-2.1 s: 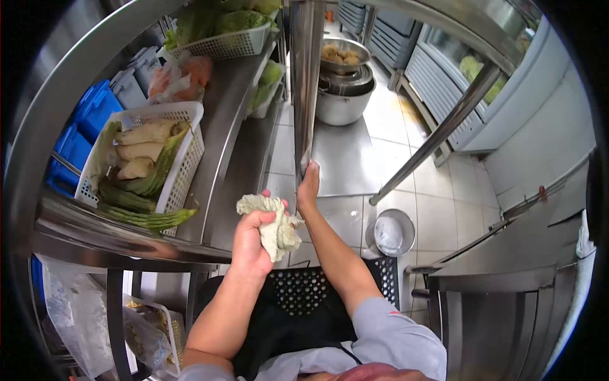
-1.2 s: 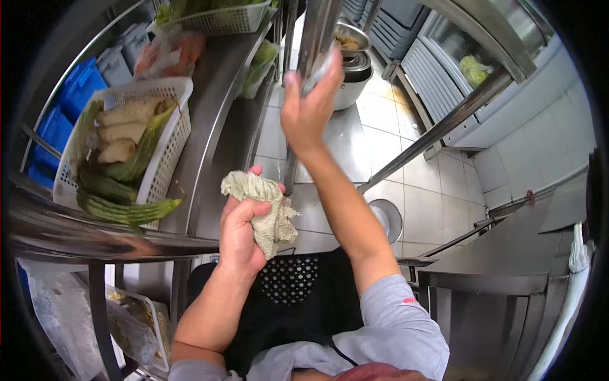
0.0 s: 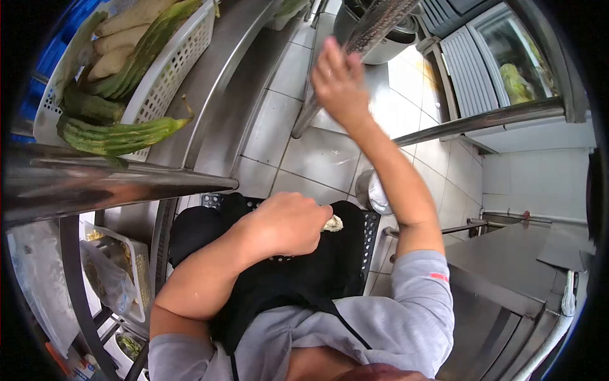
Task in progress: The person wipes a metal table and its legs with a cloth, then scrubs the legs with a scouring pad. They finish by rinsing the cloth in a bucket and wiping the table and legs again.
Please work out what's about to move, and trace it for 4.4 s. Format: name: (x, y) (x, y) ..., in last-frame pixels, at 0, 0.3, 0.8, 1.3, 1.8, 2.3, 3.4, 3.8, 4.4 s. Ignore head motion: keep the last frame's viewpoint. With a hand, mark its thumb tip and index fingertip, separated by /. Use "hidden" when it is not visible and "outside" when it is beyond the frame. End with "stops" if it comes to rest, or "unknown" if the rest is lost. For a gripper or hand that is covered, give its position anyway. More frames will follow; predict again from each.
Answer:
gray scouring pad: hidden hidden hidden (394, 22) (331, 53) (362, 61) (345, 67) hidden hidden
right hand: (315, 80)/(322, 66) (313, 90)/(312, 73) (354, 21)/outside (354, 24)/(407, 25) (371, 53)/(341, 45) (364, 51)/(353, 44) (359, 61)/(371, 51) (322, 47)/(333, 25) (322, 89)/(320, 72)

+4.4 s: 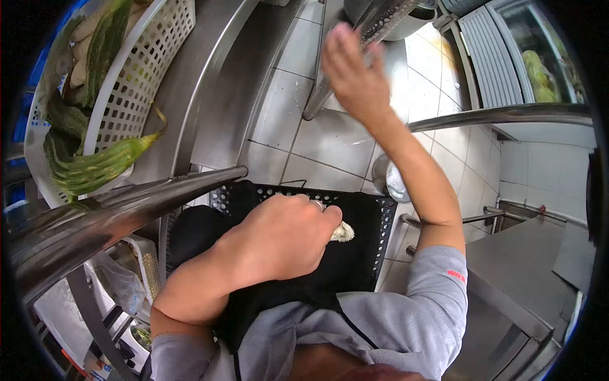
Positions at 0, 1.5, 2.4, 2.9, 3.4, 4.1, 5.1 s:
right hand: (335, 70)/(332, 50) (302, 110)/(309, 104) (310, 100)/(316, 93) (307, 102)/(309, 96) (304, 109)/(306, 104) (308, 98)/(309, 88) (304, 107)/(308, 102)

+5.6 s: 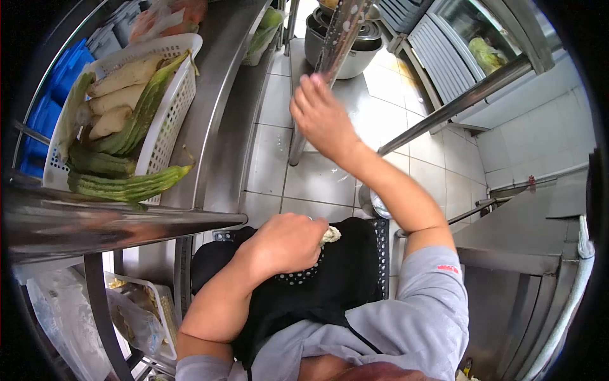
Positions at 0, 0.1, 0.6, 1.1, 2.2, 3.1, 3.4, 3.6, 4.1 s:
pale yellow-green cloth: (330, 234) (328, 236) (316, 222) (317, 230) (331, 239) (334, 236) (337, 238) (338, 238) (342, 237)
gray scouring pad: (312, 128) (313, 123) (318, 86) (322, 91) (296, 116) (296, 147) (298, 142) (304, 135) (313, 130)
left hand: (310, 241)/(310, 233) (309, 244)/(308, 235) (302, 230)/(303, 218) (302, 238)/(303, 225) (311, 246)/(312, 237) (315, 243)/(319, 229) (317, 244)/(320, 232) (318, 244)/(319, 236) (323, 244)/(322, 236)
right hand: (303, 116)/(302, 105) (302, 136)/(297, 125) (307, 96)/(329, 79) (321, 91)/(335, 75) (324, 100)/(302, 106) (296, 153)/(311, 142) (300, 147)/(315, 130) (303, 141)/(303, 127) (306, 129)/(316, 115)

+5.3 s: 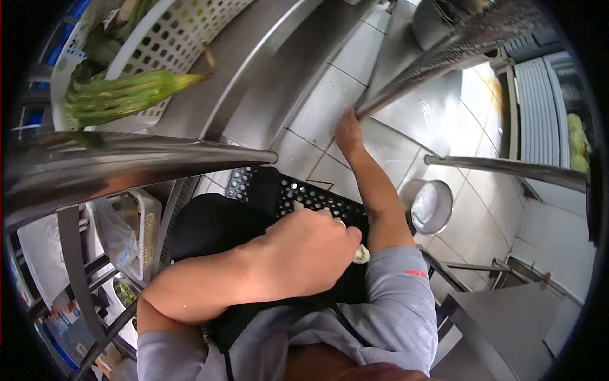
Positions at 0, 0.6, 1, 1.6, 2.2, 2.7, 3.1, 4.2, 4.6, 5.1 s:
pale yellow-green cloth: (361, 254) (351, 254) (352, 265) (334, 246) (345, 255) (334, 249) (343, 245) (359, 242) (366, 197) (403, 159)
gray scouring pad: hidden hidden hidden (358, 125) (352, 124) (351, 106) (368, 101) hidden hidden hidden
left hand: (332, 255)/(336, 242) (325, 257)/(325, 246) (326, 264)/(329, 254) (308, 250)/(317, 236) (324, 259)/(345, 244) (317, 252)/(337, 237) (325, 247)/(345, 234) (338, 245)/(351, 232) (343, 201)/(356, 187) (413, 163)/(408, 154)
right hand: (340, 131)/(344, 125) (339, 119)/(342, 118) (338, 120)/(341, 117) (340, 124)/(342, 121) (365, 125)/(366, 124) (370, 115)/(369, 112) (378, 110)/(385, 107) (385, 112)/(382, 104) (412, 96)/(419, 84) (398, 94)/(390, 85)

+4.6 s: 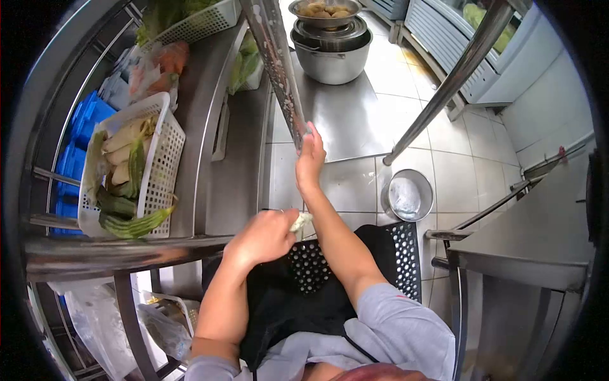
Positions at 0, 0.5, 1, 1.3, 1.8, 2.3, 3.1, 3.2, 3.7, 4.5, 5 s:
pale yellow-green cloth: (302, 222) (290, 187) (343, 208) (348, 213) (347, 217) (334, 219) (336, 222) (336, 221) (338, 222) (333, 218) (332, 212)
gray scouring pad: hidden hidden hidden (309, 142) (316, 163) (302, 167) (305, 163) (302, 163) (309, 127) hidden hidden
left hand: (287, 232)/(292, 220) (294, 185)/(294, 181) (348, 205)/(357, 197) (350, 222)/(354, 213) (350, 228)/(350, 216) (336, 230)/(337, 219) (336, 230)/(337, 216) (336, 231)/(337, 217) (337, 231)/(340, 216) (334, 227)/(335, 213) (334, 224)/(335, 210)
right hand: (308, 136)/(309, 124) (309, 138)/(302, 135) (313, 150)/(309, 151) (312, 149)/(312, 139) (307, 166)/(315, 160) (322, 159)/(312, 161) (318, 166)/(313, 169) (317, 163)/(313, 162) (311, 138)/(311, 133) (313, 153)/(313, 149) (313, 144)/(311, 141)

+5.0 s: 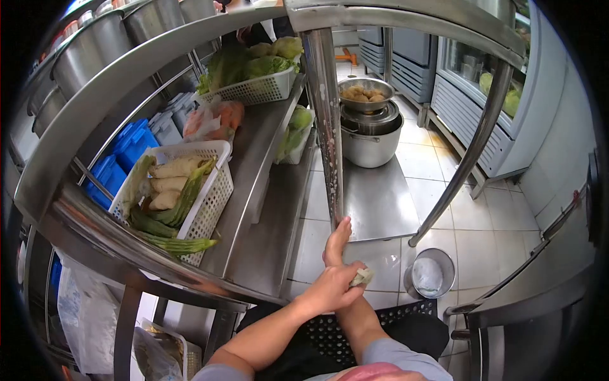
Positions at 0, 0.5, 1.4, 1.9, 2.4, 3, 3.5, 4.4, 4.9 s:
pale yellow-green cloth: (361, 277) (357, 275) (345, 273) (339, 261) (341, 261) (307, 247) (299, 245) stops
gray scouring pad: hidden (344, 230) (325, 239) (331, 245) (330, 246) (329, 243) (335, 249) (335, 243) (331, 242)
left hand: (362, 288)/(364, 276) (358, 284)/(360, 272) (350, 279)/(351, 270) (344, 262)/(342, 256) (344, 265)/(344, 259) (313, 242)/(312, 233) (299, 235)/(298, 227) stops
right hand: (346, 219)/(344, 218) (336, 231)/(337, 233) (351, 240)/(340, 243) (349, 241)/(339, 239) (338, 243)/(330, 241) (345, 244)/(340, 241) (344, 250)/(345, 246) (343, 244)/(342, 243) (342, 242)/(342, 241)

